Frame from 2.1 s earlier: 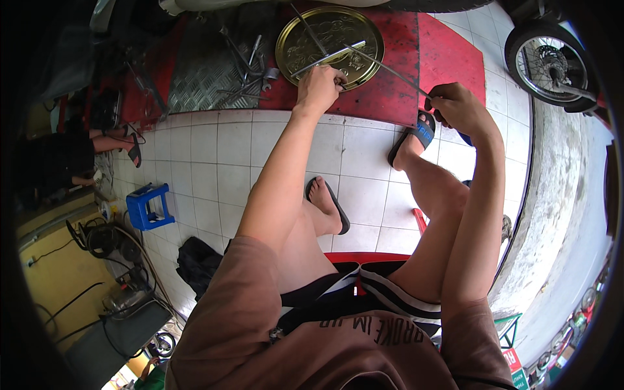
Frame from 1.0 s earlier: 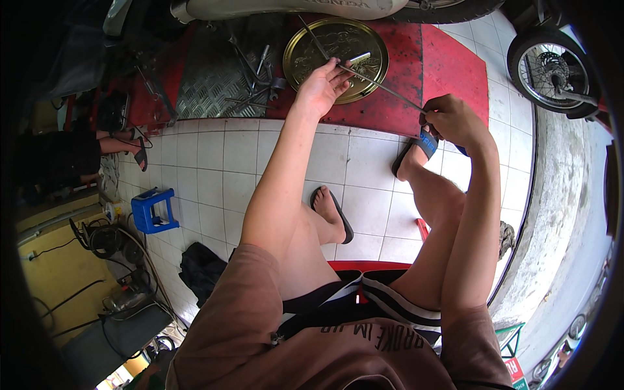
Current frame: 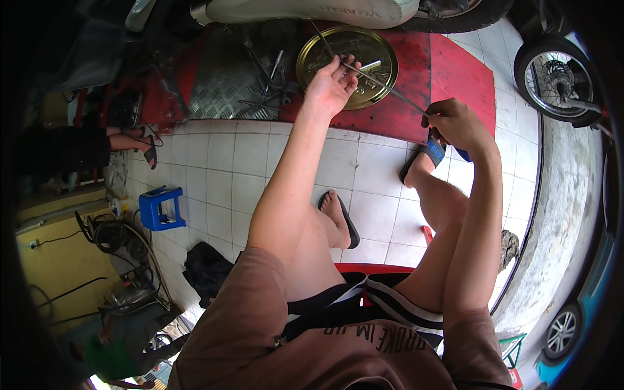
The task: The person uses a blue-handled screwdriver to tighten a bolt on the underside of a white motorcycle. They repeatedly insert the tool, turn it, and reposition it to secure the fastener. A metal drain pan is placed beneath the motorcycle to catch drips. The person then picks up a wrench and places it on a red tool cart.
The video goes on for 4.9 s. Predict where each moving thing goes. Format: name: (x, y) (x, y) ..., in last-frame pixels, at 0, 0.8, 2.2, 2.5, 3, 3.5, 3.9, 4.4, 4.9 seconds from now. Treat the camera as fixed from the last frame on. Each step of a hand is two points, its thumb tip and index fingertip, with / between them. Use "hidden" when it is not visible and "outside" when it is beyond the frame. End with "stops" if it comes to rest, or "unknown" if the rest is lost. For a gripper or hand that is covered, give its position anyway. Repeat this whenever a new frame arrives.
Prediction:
blue-handled screwdriver: (412, 104) (443, 112) (444, 98) (454, 112) (453, 107) (437, 103) (446, 116) (428, 92) (443, 98)
small metal screw: (342, 62) outside hidden hidden hidden hidden hidden hidden hidden
left hand: (335, 55)/(344, 56) (438, 1)/outside (384, 58)/(403, 93) (413, 171)/(447, 208) (449, 184)/(438, 181) (382, 154)/(429, 175) (454, 187)/(425, 177) (423, 175)/(396, 162) (410, 162)/(431, 179)
right hand: (434, 121)/(430, 124) (435, 144)/(432, 137) (459, 74)/(434, 80) (456, 67)/(437, 61) (450, 67)/(431, 88) (449, 88)/(417, 84) (438, 90)/(411, 94) (426, 105)/(402, 107) (450, 102)/(422, 104)

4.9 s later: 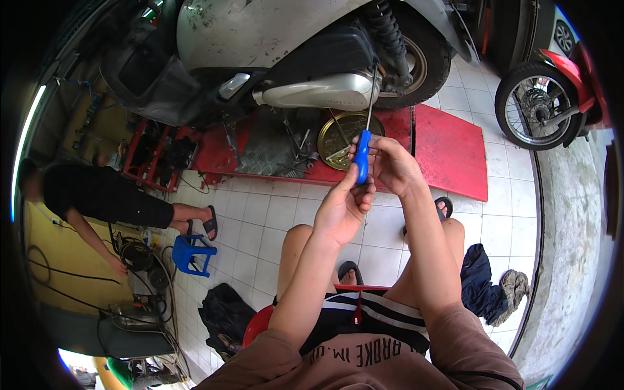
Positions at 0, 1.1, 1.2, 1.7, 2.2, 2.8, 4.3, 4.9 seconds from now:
left hand: (350, 165)/(369, 178) (357, 168)/(377, 181) (345, 162)/(368, 171) (364, 170)/(375, 184) (376, 177)/(357, 174) (364, 165)/(375, 178) (376, 174)/(377, 184) (379, 172)/(366, 180)
right hand: (370, 137)/(361, 142) (373, 133)/(359, 135) (373, 133)/(358, 134) (374, 129)/(358, 134) (368, 134)/(362, 142) (376, 126)/(364, 135) (377, 128)/(365, 142) (373, 129)/(376, 142)

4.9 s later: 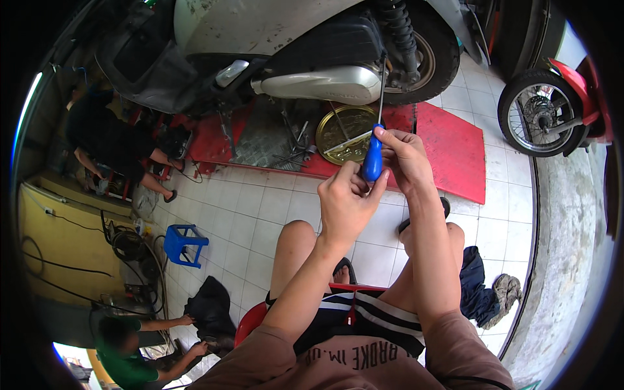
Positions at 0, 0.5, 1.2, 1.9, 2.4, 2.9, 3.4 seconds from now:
blue-handled screwdriver: (377, 132) (379, 125) (374, 133) (383, 133) (433, 161) (425, 158) (414, 156)
left hand: (383, 172)/(368, 180) (359, 161)/(390, 170) (378, 173)/(368, 170) (390, 174)/(379, 189) (356, 172)/(357, 172) (367, 157)/(371, 154) (365, 134)/(363, 134)
right hand: (378, 126)/(379, 141) (388, 125)/(368, 121) (375, 126)/(365, 136) (392, 124)/(369, 129) (439, 168)/(440, 177) (434, 169)/(433, 177) (429, 169)/(427, 176)

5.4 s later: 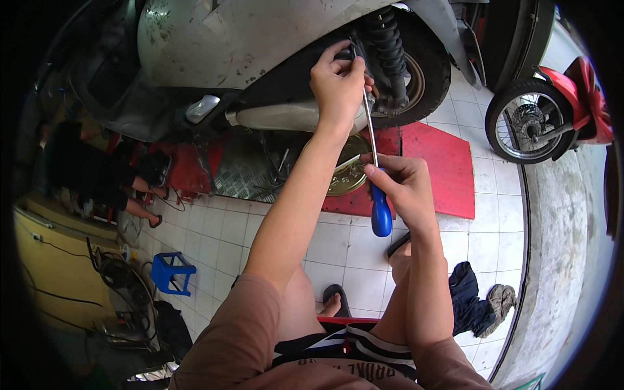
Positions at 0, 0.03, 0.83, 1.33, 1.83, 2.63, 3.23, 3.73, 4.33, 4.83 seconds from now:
blue-handled screwdriver: (374, 156) (373, 156) (335, 151) (325, 145) (333, 135) (336, 152) (333, 145) (328, 136) (325, 141) (330, 137)
left hand: (363, 60)/(351, 45) (363, 59)/(350, 44) (302, 201)/(343, 220) (312, 215)/(302, 206) (341, 208)/(315, 210) (340, 221)/(325, 213) (332, 215)/(306, 198) (279, 188)/(333, 218) (277, 191)/(348, 223) (334, 211)/(321, 207)
right hand: (367, 169)/(363, 163) (365, 167)/(362, 161) (352, 130)/(322, 119) (354, 145)/(328, 145) (354, 137)/(333, 150) (335, 140)/(316, 153) (340, 133)/(316, 150) (342, 132)/(307, 137) (336, 131)/(303, 151) (323, 141)/(316, 161)

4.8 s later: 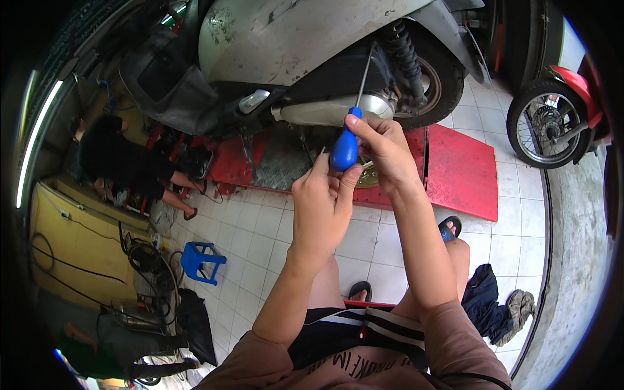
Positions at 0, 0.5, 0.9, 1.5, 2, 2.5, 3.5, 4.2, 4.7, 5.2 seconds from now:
blue-handled screwdriver: (355, 113) (353, 113) (350, 114) (360, 120) (356, 122) (357, 122) (353, 120) (353, 114) (369, 110) (370, 118)
left hand: (357, 162)/(349, 168) (338, 156)/(335, 159) (320, 153)/(357, 171) (349, 152)/(354, 172) (334, 152)/(371, 173) (358, 173)/(344, 175) (360, 164)/(347, 152) (361, 156)/(344, 159) (363, 143)/(381, 170) (360, 162)/(344, 158)
right hand: (350, 115)/(346, 134) (357, 114)/(339, 125) (358, 115)/(339, 123) (363, 113)/(349, 126) (377, 103)/(361, 119) (355, 113)/(352, 131) (350, 111)/(350, 129) (367, 106)/(351, 118) (379, 103)/(352, 103) (362, 103)/(347, 119)

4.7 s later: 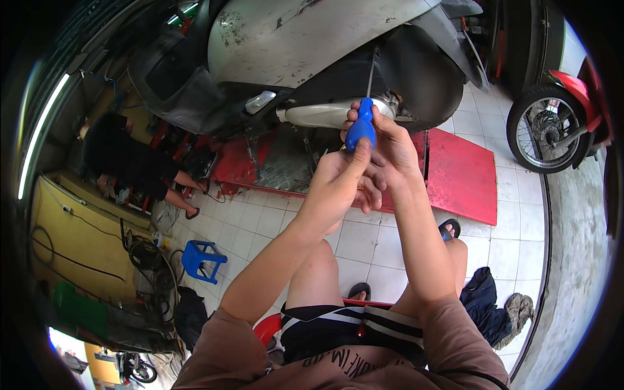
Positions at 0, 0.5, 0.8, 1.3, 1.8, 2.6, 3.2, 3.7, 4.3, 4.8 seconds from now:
blue-handled screwdriver: (367, 104) (369, 115) (365, 112) (363, 117) (370, 173) (372, 165) (326, 156) stops
metal T-handle wrench: hidden hidden hidden hidden (356, 154) (356, 154) (356, 154) (368, 154) (372, 165) (360, 168)
left hand: (363, 140)/(380, 167) (361, 160)/(345, 156) (363, 158)/(357, 162) (356, 141)/(361, 150) (336, 189)/(341, 195) (374, 207)/(368, 209) (376, 203)/(373, 205) (373, 202)/(369, 204) (372, 197)/(367, 198) (337, 196)/(335, 199)
right hand: (379, 105)/(354, 105) (364, 105)/(350, 120) (362, 108)/(349, 117) (368, 108)/(346, 112) (400, 169)/(400, 170) (399, 163)/(405, 161) (360, 160)/(359, 155) (376, 163)/(381, 154) (379, 175)/(386, 165) (375, 209)/(379, 208)

